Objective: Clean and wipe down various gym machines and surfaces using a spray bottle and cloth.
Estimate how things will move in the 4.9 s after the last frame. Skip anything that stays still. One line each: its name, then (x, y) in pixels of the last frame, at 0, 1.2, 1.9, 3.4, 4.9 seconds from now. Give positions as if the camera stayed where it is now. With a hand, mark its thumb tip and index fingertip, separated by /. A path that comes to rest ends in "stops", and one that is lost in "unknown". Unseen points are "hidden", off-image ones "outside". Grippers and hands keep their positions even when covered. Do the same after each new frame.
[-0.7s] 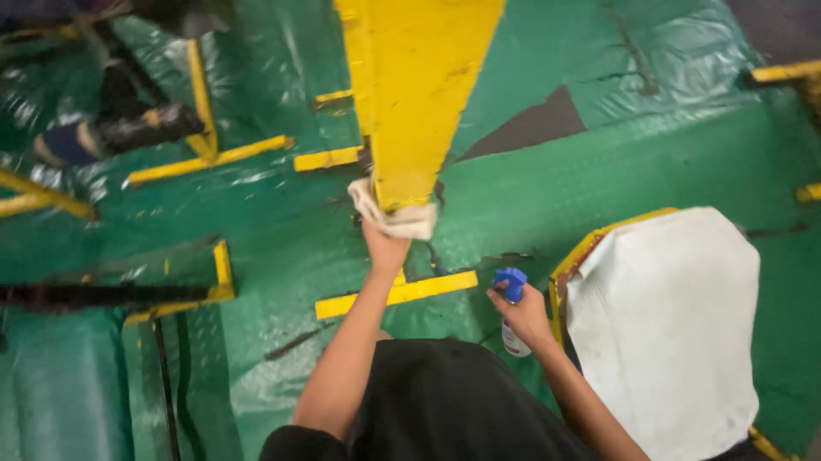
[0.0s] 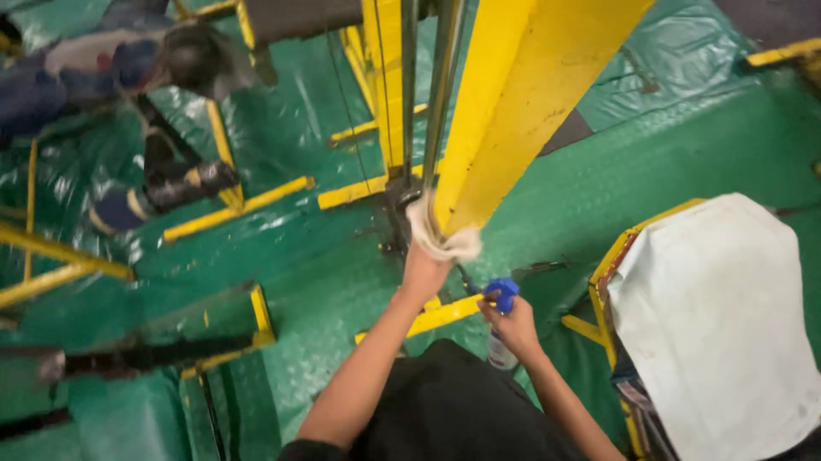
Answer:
off-white cleaning cloth: (441, 241) (538, 90) (453, 250) hidden (516, 306)
spray bottle with blue trigger head: (503, 320) (589, 154) (497, 254) (433, 332) (521, 336)
left hand: (467, 244)/(441, 208) (558, 102)/outside (455, 253)/(423, 219) (437, 379)/(442, 313) (515, 375)/(524, 330)
right hand: (482, 306)/(486, 303) (545, 140)/(567, 126) (483, 257)/(494, 249) (418, 333)/(420, 319) (535, 336)/(532, 298)

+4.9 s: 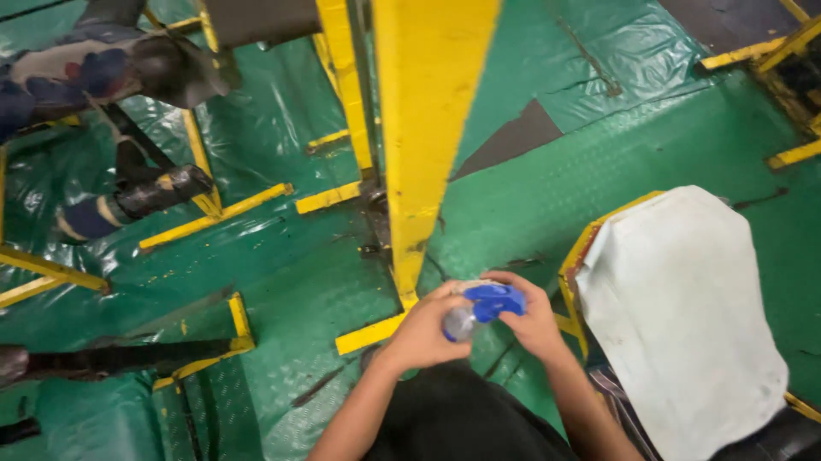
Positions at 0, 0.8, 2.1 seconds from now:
off-white cleaning cloth: (470, 284) (449, 278) (433, 197)
spray bottle with blue trigger head: (475, 312) (395, 343) (355, 272)
left hand: (468, 348)/(475, 306) (390, 367)/(399, 334) (372, 286)/(367, 260)
right hand: (488, 312)/(486, 278) (459, 274)/(443, 263) (467, 169)/(471, 133)

